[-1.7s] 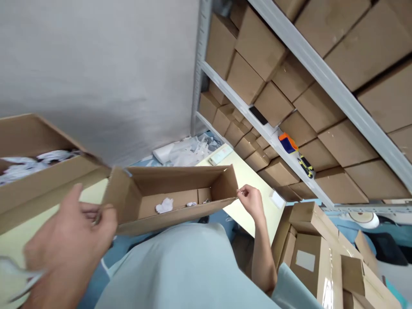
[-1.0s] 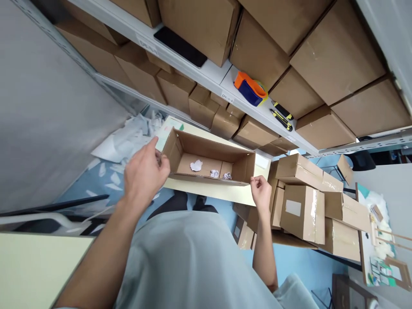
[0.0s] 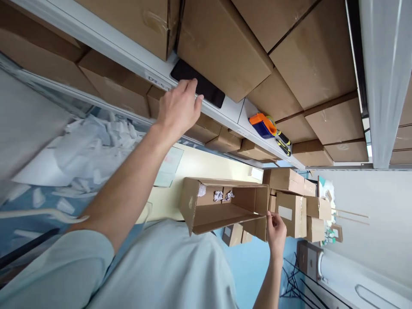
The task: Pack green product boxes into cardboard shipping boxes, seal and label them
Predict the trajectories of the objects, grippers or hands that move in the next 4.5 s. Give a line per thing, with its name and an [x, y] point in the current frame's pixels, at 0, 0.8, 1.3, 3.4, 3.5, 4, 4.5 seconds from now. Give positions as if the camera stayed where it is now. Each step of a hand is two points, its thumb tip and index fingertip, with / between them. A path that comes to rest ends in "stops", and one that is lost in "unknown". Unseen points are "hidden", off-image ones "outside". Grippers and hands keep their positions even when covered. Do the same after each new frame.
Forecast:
long brown cardboard shipping box: [225, 205] [226, 208] [235, 207] [234, 204] [234, 204] [236, 199] [238, 207]
green and white product box: [168, 167] [171, 163] [167, 164] [227, 194] [233, 194] [242, 199] [240, 210]
left hand: [202, 95]/[196, 79] [181, 180]/[158, 169] [176, 188]/[152, 176] [220, 199]/[220, 195] [223, 201]/[222, 194] [202, 207]/[188, 203] [199, 224]/[194, 223]
right hand: [268, 211]/[265, 218] [271, 209]/[269, 214] [281, 202]/[275, 203] unknown

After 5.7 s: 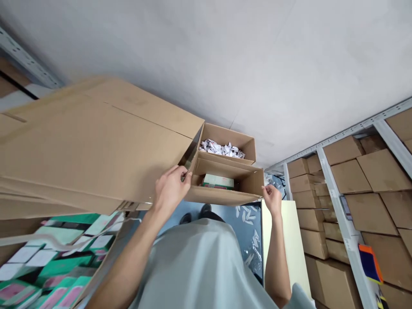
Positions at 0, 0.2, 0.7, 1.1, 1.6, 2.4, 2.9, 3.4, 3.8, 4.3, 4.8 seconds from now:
long brown cardboard shipping box: [224, 180] [222, 171] [223, 166] [221, 169] [218, 174] [217, 169] [218, 171] [219, 168] [219, 169] stops
green and white product box: [218, 181] [218, 173] [224, 164] [219, 163] [210, 165] [212, 163] [215, 161] [216, 162] [214, 162] [212, 163] [210, 163]
crumpled white paper wad: hidden hidden hidden hidden hidden [235, 156] [231, 174] [224, 168] stops
left hand: [188, 173]/[187, 178] [185, 169]/[185, 175] [200, 149]/[194, 143] [203, 148]/[206, 148] [200, 151]/[202, 150] [199, 150]/[205, 147] [200, 151]/[205, 148] [201, 150]/[206, 148] [200, 150]/[204, 148] [196, 152]/[203, 148] [195, 154]/[202, 148]
right hand: [262, 184]/[263, 193] [259, 176]/[259, 184] [261, 156]/[261, 163] [230, 140]/[230, 142] [208, 146]/[212, 142] [235, 153]/[237, 159] [235, 172]/[235, 174] [235, 157]/[236, 159] [231, 147]/[231, 145] [226, 148]/[227, 144] [231, 154]/[232, 150]

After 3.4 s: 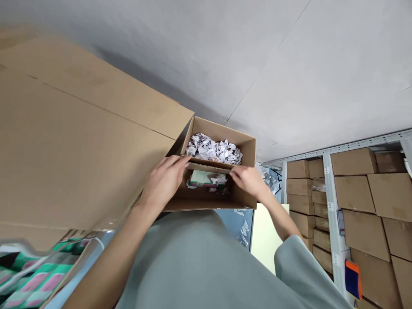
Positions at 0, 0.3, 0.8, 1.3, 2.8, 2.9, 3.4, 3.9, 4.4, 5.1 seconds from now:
long brown cardboard shipping box: [209, 186] [209, 187] [210, 192] [210, 190] [213, 188] [213, 185] [215, 196] [236, 245] outside [316, 296]
green and white product box: [205, 179] [203, 178] [200, 180] [198, 179] [209, 182] [212, 181] [218, 197] [239, 247] outside [317, 301]
crumpled white paper wad: [218, 180] [218, 180] [218, 180] [218, 180] [221, 179] [222, 177] [229, 193] [246, 242] outside outside
crumpled white paper wad: hidden hidden hidden hidden [194, 177] [188, 176] [193, 198] [223, 239] [287, 292] [311, 280]
left hand: [185, 165]/[193, 159] [184, 165]/[191, 158] [178, 166]/[189, 159] [177, 167]/[189, 158] [168, 179]/[166, 159] [164, 189]/[155, 171] [160, 202]/[153, 189] unknown
right hand: [231, 171]/[231, 173] [228, 150]/[229, 147] [222, 147]/[224, 142] [228, 155]/[229, 149] [254, 192]/[259, 191] [256, 194]/[259, 197] [258, 208]/[259, 218] [277, 297]/outside outside outside

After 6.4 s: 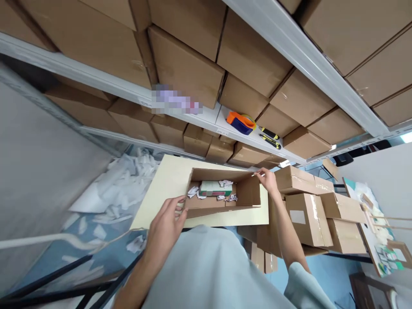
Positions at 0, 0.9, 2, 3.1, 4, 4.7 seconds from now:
orange and blue tape dispenser: [241, 123] [241, 123] [241, 123] [241, 123] [235, 121] [231, 176]
left hand: [185, 207]/[186, 199] [205, 191]/[192, 179] [202, 187]/[196, 180] [224, 155]/[225, 151] [228, 141]/[230, 137] [228, 196]/[229, 195]
right hand: [254, 172]/[256, 175] [250, 186]/[248, 182] [247, 191]/[251, 189] [257, 162]/[258, 155] [239, 131]/[238, 122] [234, 187]/[225, 185]

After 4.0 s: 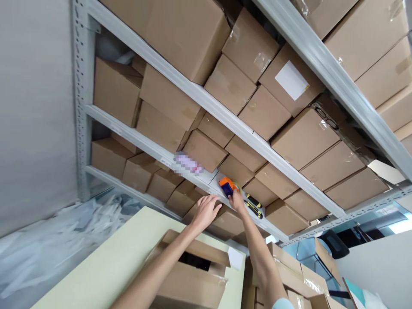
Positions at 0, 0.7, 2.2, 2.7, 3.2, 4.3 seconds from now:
orange and blue tape dispenser: [228, 187] [211, 242] [173, 305] [200, 260] [195, 258] [190, 260]
left hand: [218, 205]/[220, 201] [201, 266]/[202, 267] [154, 289]/[155, 297] [146, 245]/[144, 251] [147, 249]/[142, 255] [152, 261]/[153, 253]
right hand: [229, 197]/[230, 189] [211, 255]/[201, 255] outside [194, 266]/[209, 271] [187, 262]/[204, 267] [184, 266]/[200, 271]

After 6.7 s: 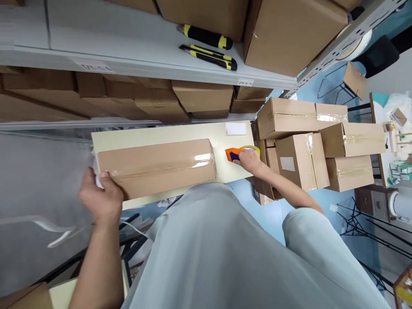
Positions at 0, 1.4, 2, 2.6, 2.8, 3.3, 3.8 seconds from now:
long brown cardboard shipping box: hidden [126, 176] [138, 171] [158, 167] [158, 168] [155, 171] [155, 171]
orange and blue tape dispenser: [241, 155] outside [103, 17] stops
right hand: [234, 161]/[242, 160] [84, 23]/[83, 13] [179, 140]/[191, 117] [194, 153]/[207, 139] [197, 150]/[204, 141] [167, 189]/[161, 172] [192, 179]/[188, 163]

